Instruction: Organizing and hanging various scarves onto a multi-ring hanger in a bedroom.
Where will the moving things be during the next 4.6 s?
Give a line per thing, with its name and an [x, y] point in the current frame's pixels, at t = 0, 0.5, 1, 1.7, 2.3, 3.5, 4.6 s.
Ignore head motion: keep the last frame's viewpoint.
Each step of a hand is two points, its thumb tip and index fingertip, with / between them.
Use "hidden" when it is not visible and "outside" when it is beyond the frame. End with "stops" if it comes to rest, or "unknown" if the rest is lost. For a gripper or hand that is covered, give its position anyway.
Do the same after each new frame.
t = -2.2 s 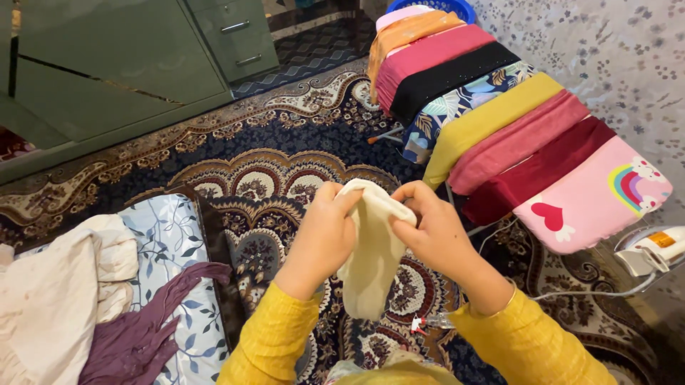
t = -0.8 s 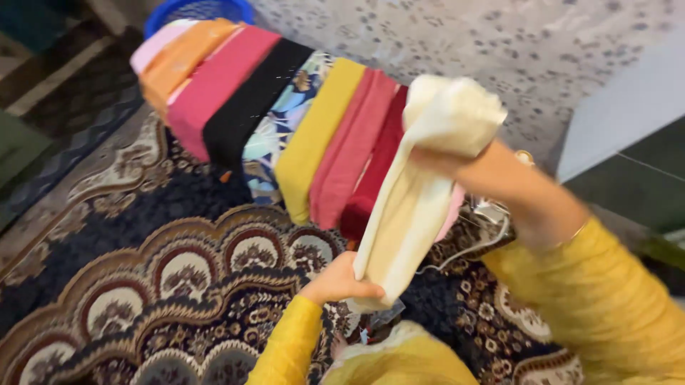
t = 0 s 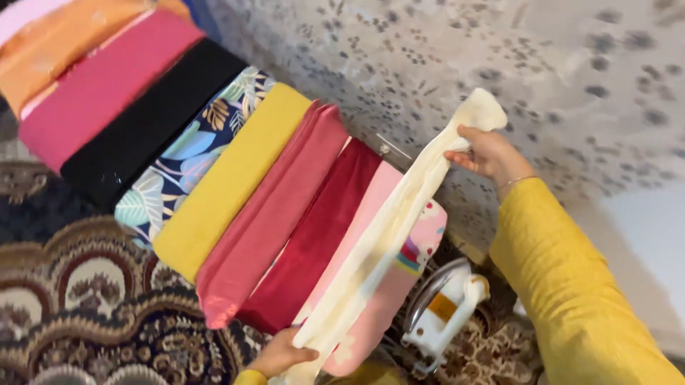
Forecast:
cream scarf: [383, 237] [359, 247] [350, 264] hidden hidden hidden hidden
left hand: [315, 355]/[319, 338] [303, 333]/[301, 334] outside/[185, 384] outside outside unknown
right hand: [458, 130]/[452, 139] [414, 148]/[420, 143] [357, 220]/[358, 186] outside outside unknown

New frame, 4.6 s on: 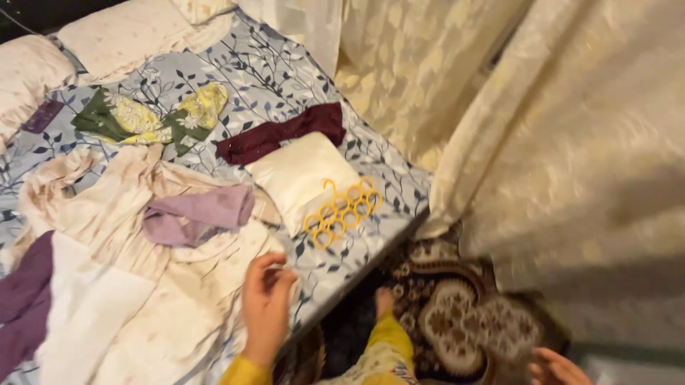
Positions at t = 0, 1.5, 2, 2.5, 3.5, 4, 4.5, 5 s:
maroon sparkly scarf: [284, 133] [284, 133] [299, 147] [328, 177] outside outside hidden hidden
right hand: [549, 354]/[534, 344] [332, 154]/[324, 143] unknown

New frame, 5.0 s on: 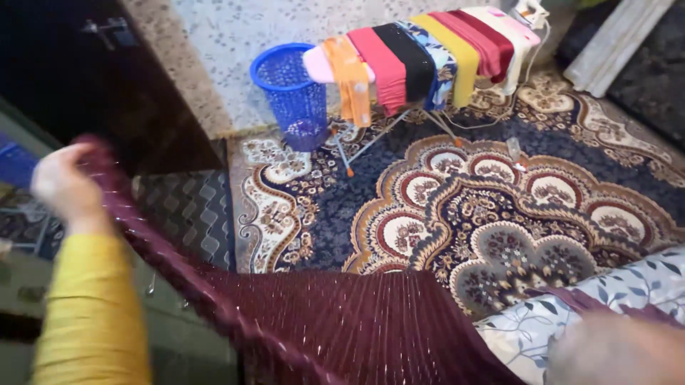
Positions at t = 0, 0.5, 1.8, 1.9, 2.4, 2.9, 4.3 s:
maroon sparkly scarf: [332, 321] [402, 213] [411, 112] [407, 115] [402, 126] [397, 121] [410, 111]
left hand: [76, 159]/[90, 150] [414, 156]/[410, 149] [355, 66]/[350, 56] [350, 63]/[343, 57] [355, 39]/[351, 45] [411, 62]/[416, 39] [408, 41]/[409, 25]
right hand: [610, 348]/[592, 332] [428, 156]/[431, 145] [509, 56]/[509, 46] [513, 56]/[515, 50] [473, 40]/[475, 34] [414, 60]/[417, 51] [425, 57]/[428, 46]

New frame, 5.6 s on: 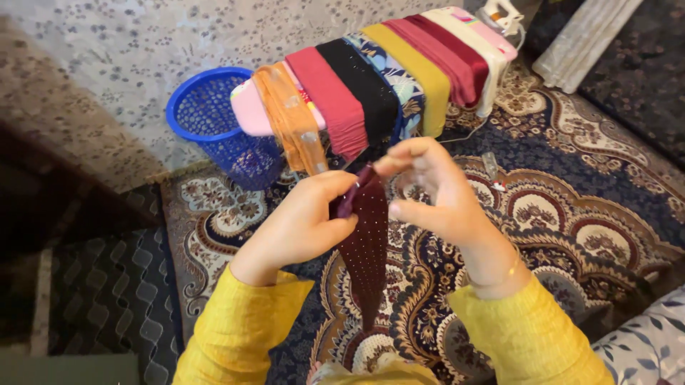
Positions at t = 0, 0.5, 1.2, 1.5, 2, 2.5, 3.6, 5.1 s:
maroon sparkly scarf: [365, 246] [304, 158] [222, 117] [229, 102] [248, 117] [261, 139] [283, 144] [283, 144]
left hand: [352, 218]/[367, 194] [282, 98]/[297, 85] [156, 23]/[162, 21] [172, 28]/[175, 24] [216, 51]/[219, 50] [251, 74]/[249, 63] [308, 129]/[333, 99] outside
right hand: [389, 210]/[386, 156] [314, 213]/[273, 197] [289, 201]/[267, 203] [284, 171]/[279, 174] [285, 180]/[286, 182] [292, 174]/[302, 182] [278, 234]/[304, 239] outside

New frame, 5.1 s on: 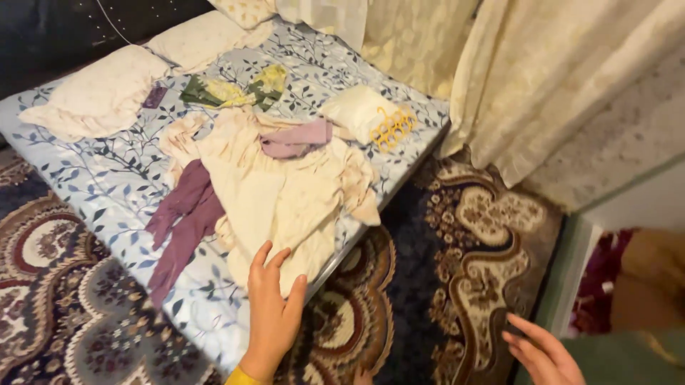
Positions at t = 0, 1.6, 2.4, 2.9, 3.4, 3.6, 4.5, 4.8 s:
lilac scarf: [298, 138] [298, 138] [343, 114] [358, 262] outside outside hidden hidden
right hand: [526, 340]/[516, 321] [319, 151]/[318, 150] [358, 168]/[347, 171] [301, 251]/[299, 252] outside outside unknown

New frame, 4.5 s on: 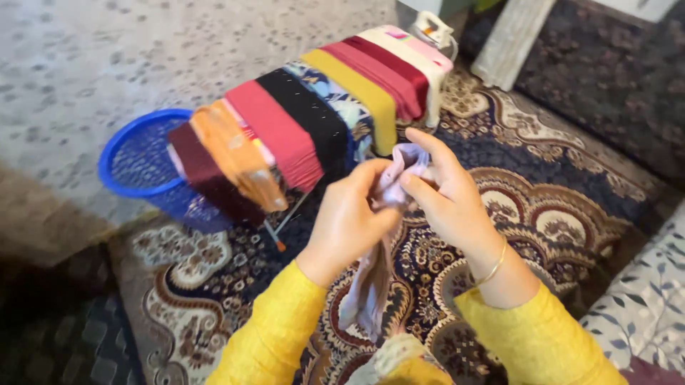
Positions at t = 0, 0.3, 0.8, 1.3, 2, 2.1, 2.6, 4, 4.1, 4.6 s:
lilac scarf: [380, 241] [437, 124] [434, 42] [421, 4] [415, 39] [414, 40] [417, 42] hidden hidden hidden
left hand: [400, 203]/[393, 168] [438, 91]/[439, 71] outside outside [369, 28]/[362, 22] [376, 40]/[369, 37] [414, 48]/[412, 48] outside outside outside
right hand: [406, 179]/[412, 133] [446, 142]/[442, 102] [460, 162]/[433, 159] [481, 105]/[466, 106] [444, 78]/[446, 82] [443, 83]/[444, 87] [469, 94]/[474, 97] outside outside outside

